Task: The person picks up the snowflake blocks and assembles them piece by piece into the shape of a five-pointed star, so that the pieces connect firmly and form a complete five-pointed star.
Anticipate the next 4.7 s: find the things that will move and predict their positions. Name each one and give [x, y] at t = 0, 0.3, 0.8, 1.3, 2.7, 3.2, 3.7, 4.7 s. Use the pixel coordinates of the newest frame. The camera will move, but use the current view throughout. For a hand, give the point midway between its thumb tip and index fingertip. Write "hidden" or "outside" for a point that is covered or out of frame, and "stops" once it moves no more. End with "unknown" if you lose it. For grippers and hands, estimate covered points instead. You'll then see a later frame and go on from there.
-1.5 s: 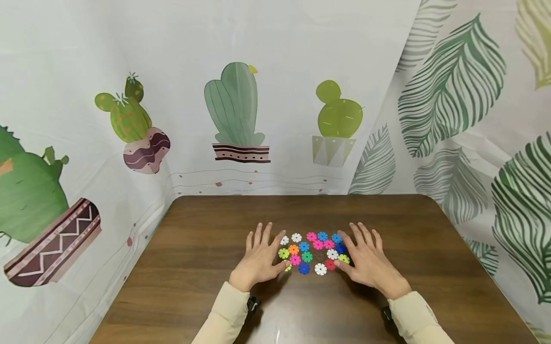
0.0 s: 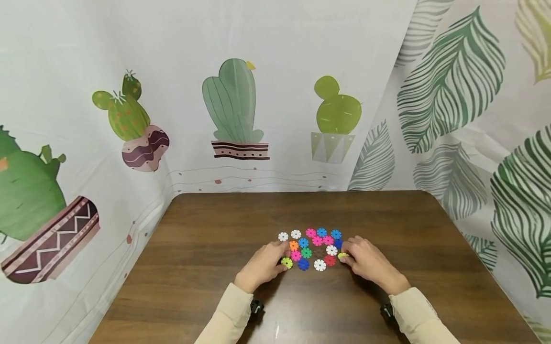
yellow snowflake block: [287, 263] [293, 261] [299, 243] [307, 244] [307, 241] [302, 225] stops
yellow snowflake block: [343, 256] [341, 252] [331, 240] [319, 240] [316, 237] [313, 221] [311, 220] [308, 215]
dark blue snowflake block: [338, 245] [338, 245] [338, 245] [338, 245] [338, 245] [338, 245] [338, 242] [328, 219]
left hand: [288, 264] [295, 264] [303, 245] [310, 242] [311, 238] [306, 223] stops
right hand: [345, 260] [344, 254] [334, 242] [322, 244] [320, 238] [329, 225] [341, 243] [333, 222]

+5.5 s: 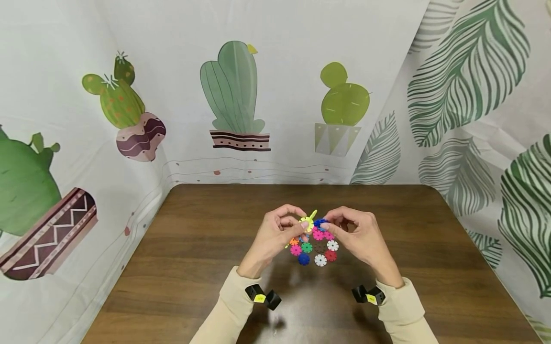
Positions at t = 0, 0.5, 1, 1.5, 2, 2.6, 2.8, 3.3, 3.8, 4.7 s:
yellow snowflake block: [307, 225] [308, 225] [307, 228] [311, 229] [312, 227] [312, 228] [310, 226] [297, 216] [303, 221] [338, 254]
yellow snowflake block: [313, 215] [315, 216] [313, 218] [316, 220] [316, 217] [317, 215] [315, 214] [302, 206] [309, 212] [347, 250]
dark blue snowflake block: [320, 223] [320, 223] [318, 225] [317, 227] [321, 224] [320, 224] [319, 222] [307, 214] [312, 219] [348, 258]
white snowflake block: [332, 246] [332, 246] [332, 246] [332, 246] [332, 246] [332, 246] [332, 246] [332, 246] [332, 244] [349, 214]
left hand: [309, 221] [310, 224] [309, 225] [312, 228] [313, 225] [313, 226] [311, 224] [298, 214] [305, 219] [342, 250]
right hand: [325, 226] [324, 227] [324, 231] [320, 231] [323, 225] [324, 225] [322, 224] [330, 221] [337, 246] [357, 216]

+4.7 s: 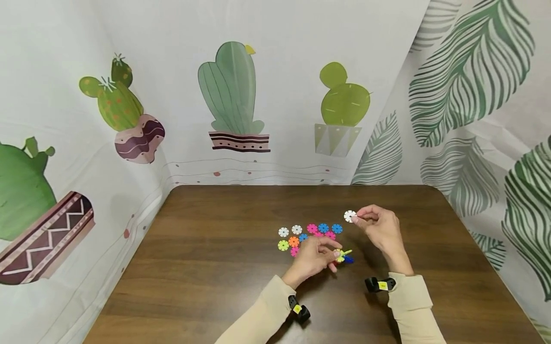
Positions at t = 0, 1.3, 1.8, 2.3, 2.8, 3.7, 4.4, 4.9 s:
white snowflake block: [350, 216] [351, 211] [350, 213] [348, 212] [339, 213] [328, 226] [329, 231] [325, 226]
pink snowflake block: [294, 251] [298, 251] [298, 253] [295, 252] [303, 228] [317, 233] [318, 238] [315, 230]
left hand: [343, 252] [301, 252] [301, 257] [299, 254] [304, 228] [315, 233] [317, 239] [310, 233]
right hand: [357, 218] [357, 213] [353, 211] [352, 213] [342, 215] [329, 229] [334, 234] [323, 231]

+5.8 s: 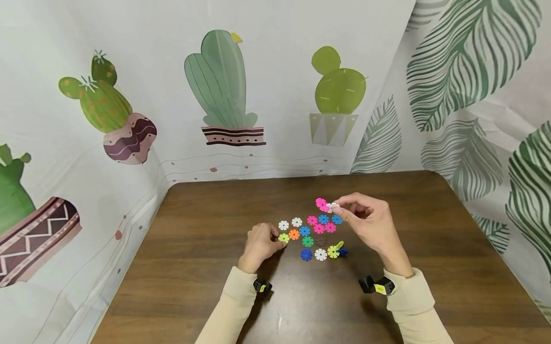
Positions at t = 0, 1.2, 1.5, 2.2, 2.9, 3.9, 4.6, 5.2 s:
white snowflake block: [332, 206] [327, 208] [326, 213] [321, 218] [341, 205] [357, 233] stops
pink snowflake block: [322, 204] [319, 204] [315, 210] [312, 223] [332, 206] [351, 230] hidden hidden
yellow snowflake block: [283, 238] [307, 221] [310, 221] [311, 231] [328, 210] [348, 236] [350, 231] [350, 231]
left hand: [283, 242] [306, 222] [307, 223] [308, 228] [297, 218] [296, 232] stops
right hand: [337, 209] [334, 209] [330, 215] [324, 225] [345, 211] [362, 236] [342, 216] [341, 219]

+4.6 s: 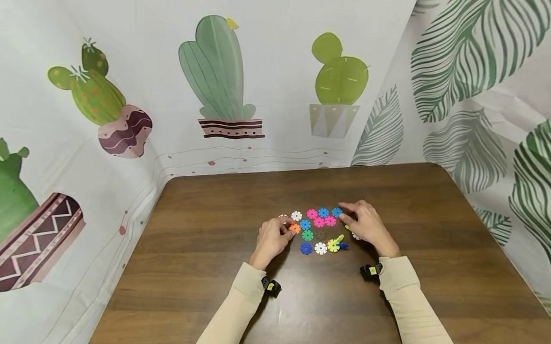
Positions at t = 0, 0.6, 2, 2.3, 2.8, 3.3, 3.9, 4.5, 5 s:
orange snowflake block: [295, 228] [295, 229] [299, 232] [302, 215] [306, 219] [307, 227] [308, 227] [309, 226] [315, 214]
light blue snowflake block: [337, 212] [340, 213] [348, 195] [341, 200] [322, 215] [319, 223] [320, 224] [320, 223] [328, 211]
left hand: [296, 228] [297, 229] [301, 233] [303, 222] [306, 227] [306, 233] [308, 234] [310, 234] [304, 225]
right hand: [342, 211] [341, 214] [351, 194] [346, 203] [329, 220] [324, 229] [324, 232] [322, 230] [331, 219]

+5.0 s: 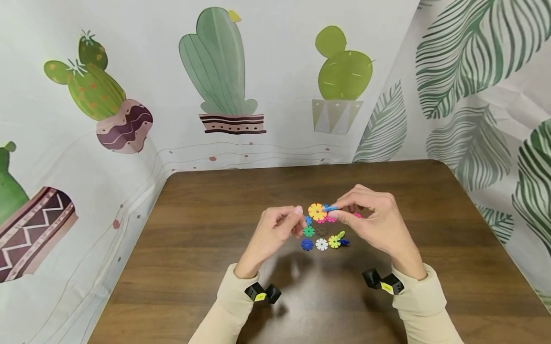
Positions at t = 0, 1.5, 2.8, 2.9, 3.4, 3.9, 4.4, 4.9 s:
orange snowflake block: [317, 211] [322, 205] [327, 200] [326, 199] [319, 203] [315, 213] [311, 213] [311, 219]
light blue snowflake block: [331, 208] [337, 203] [341, 198] [340, 198] [332, 204] [327, 211] [323, 211] [322, 216]
dark blue snowflake block: [307, 245] [307, 244] [316, 225] [315, 222] [314, 219] [314, 224] stops
left hand: [305, 222] [308, 249] [318, 227] [318, 224] [316, 224] [315, 227] stops
right hand: [334, 217] [339, 211] [343, 204] [343, 204] [336, 207] [330, 215] [327, 218] [326, 224]

